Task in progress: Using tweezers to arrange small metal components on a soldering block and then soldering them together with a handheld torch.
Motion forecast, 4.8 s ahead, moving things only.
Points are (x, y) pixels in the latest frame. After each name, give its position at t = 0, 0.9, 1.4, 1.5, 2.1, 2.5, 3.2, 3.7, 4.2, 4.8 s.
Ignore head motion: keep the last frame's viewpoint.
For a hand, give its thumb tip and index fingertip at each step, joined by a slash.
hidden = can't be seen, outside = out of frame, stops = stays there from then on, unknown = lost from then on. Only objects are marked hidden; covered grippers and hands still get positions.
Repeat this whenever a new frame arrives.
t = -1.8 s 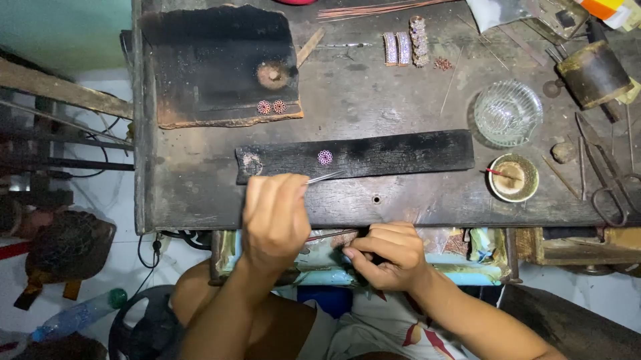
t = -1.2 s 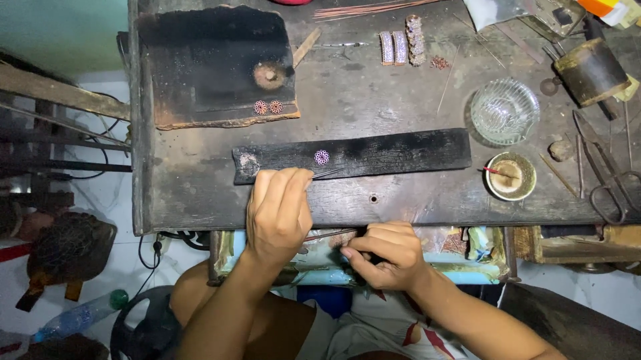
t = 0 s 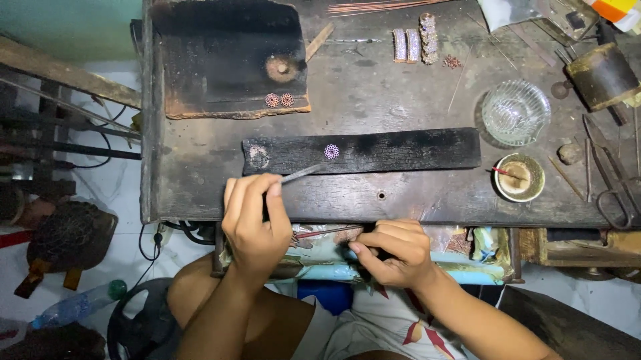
metal tweezers: (292, 176) (305, 166) (311, 163) (310, 164) (326, 161) (327, 163) (315, 168) (324, 164) (323, 170) (322, 179)
small round beaded metal ornament: (332, 151) (343, 156) (346, 160) (345, 160) (357, 158) (361, 156) (360, 162) stops
left hand: (272, 182)/(282, 178) (291, 167)/(298, 167) (292, 167)/(302, 167) (289, 167)/(298, 167) (309, 162)/(320, 161) (311, 165)/(322, 163) (295, 169)/(306, 168) (309, 165)/(318, 163) (306, 171)/(317, 171) (306, 183)/(316, 181)

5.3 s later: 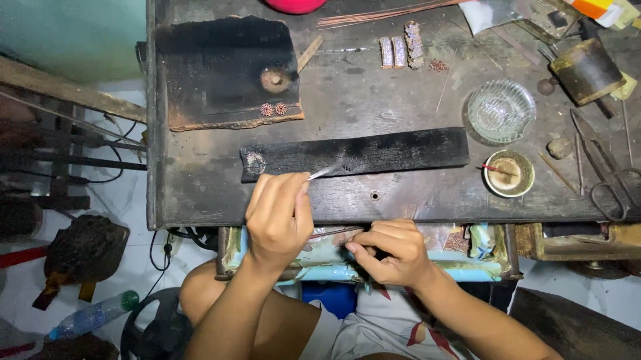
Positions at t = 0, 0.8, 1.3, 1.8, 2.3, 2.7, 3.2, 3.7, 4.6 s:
metal tweezers: (311, 177) (307, 185) (311, 188) (312, 186) (310, 187) (319, 181) (318, 179) (295, 182) (314, 182)
left hand: (300, 178)/(310, 178) (295, 187)/(304, 186) (298, 189)/(307, 188) (300, 191)/(308, 186) (302, 190)/(305, 182) (311, 191)/(316, 181) (308, 191)/(316, 184) (286, 190)/(289, 187) (307, 189)/(310, 189)
right hand: (349, 240)/(352, 249) (348, 240)/(351, 249) (349, 240)/(353, 249) (349, 241)/(353, 250) (328, 290)/(345, 284) (317, 337)/(319, 318) (307, 326)/(317, 306) (309, 322)/(311, 309) (307, 328)/(318, 308)

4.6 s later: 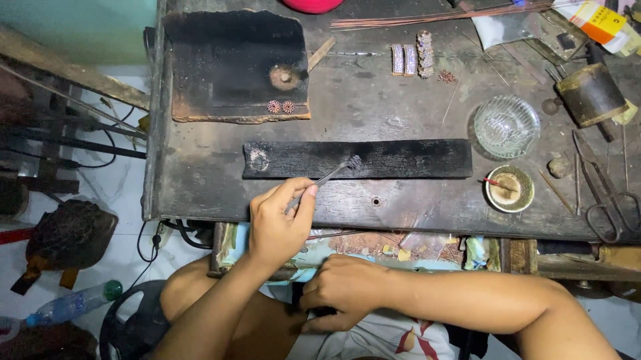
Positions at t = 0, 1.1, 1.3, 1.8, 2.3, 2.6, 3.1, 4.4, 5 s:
metal tweezers: (319, 183) (324, 160) (323, 160) (322, 171) (323, 168) (321, 164) stops
left hand: (311, 190)/(314, 191) (298, 159)/(313, 160) (303, 158)/(313, 158) (296, 173)/(310, 169) (299, 168)/(315, 167) (298, 163)/(312, 163) stops

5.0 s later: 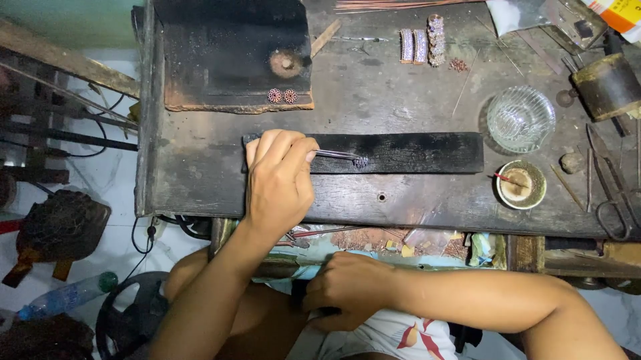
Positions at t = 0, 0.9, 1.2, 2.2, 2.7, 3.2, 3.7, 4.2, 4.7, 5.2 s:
metal tweezers: (325, 153) (320, 162) (305, 209) (315, 201) (316, 201) (316, 174) (322, 167) stops
left hand: (303, 156)/(315, 156) (301, 168)/(305, 162) (302, 206)/(302, 205) (301, 202)/(306, 206) (302, 202)/(308, 205) (294, 167)/(305, 171) (297, 159)/(313, 163) (302, 159)/(315, 163) stops

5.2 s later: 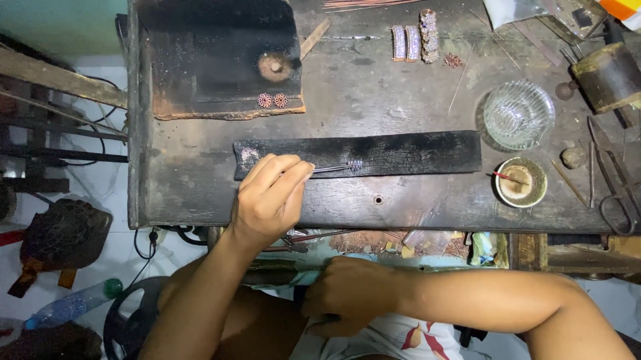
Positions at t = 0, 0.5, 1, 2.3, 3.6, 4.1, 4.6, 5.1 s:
metal tweezers: (319, 171) (315, 179) (326, 202) (326, 202) (326, 202) (326, 202) (326, 202) (332, 201)
handheld gas torch with bent neck: hidden hidden hidden (270, 343) (378, 276) (378, 282) (352, 286) (299, 282)
green lighter: hidden hidden (271, 232) (271, 232) (358, 226) (332, 231) (292, 237) (292, 237)
left hand: (296, 167)/(308, 168) (299, 180)/(306, 183) (23, 191)/(31, 187) (261, 346)/(258, 341) (357, 218)/(369, 255) (330, 236)/(353, 263) (330, 332)/(321, 303) (301, 330)/(289, 311)
right hand: (311, 333)/(323, 315) (311, 331)/(321, 318) (305, 339)/(314, 315) outside/(280, 306) (368, 345)/(392, 308) (365, 353)/(389, 312) (340, 345)/(358, 301) (323, 264)/(321, 214)

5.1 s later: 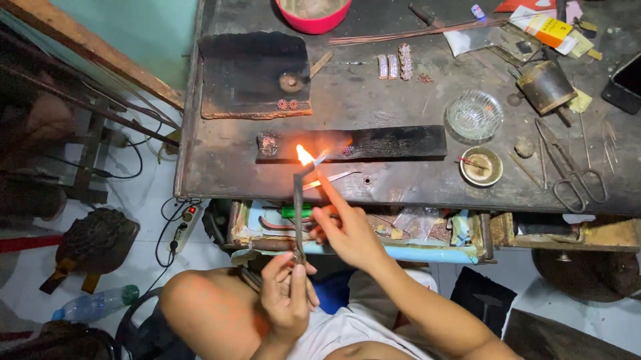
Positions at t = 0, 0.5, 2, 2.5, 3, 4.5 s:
metal tweezers: (329, 179) (350, 206) (387, 158) stops
handheld gas torch with bent neck: (298, 232) (313, 227) (316, 217) stops
left hand: (298, 270)/(290, 254) (311, 265)/(306, 254) (309, 253)/(306, 243) stops
right hand: (317, 214)/(318, 179) (341, 222)/(345, 216) (400, 158)/(393, 152) (401, 157)/(395, 154) (400, 155)/(393, 154) (396, 153)/(389, 152)

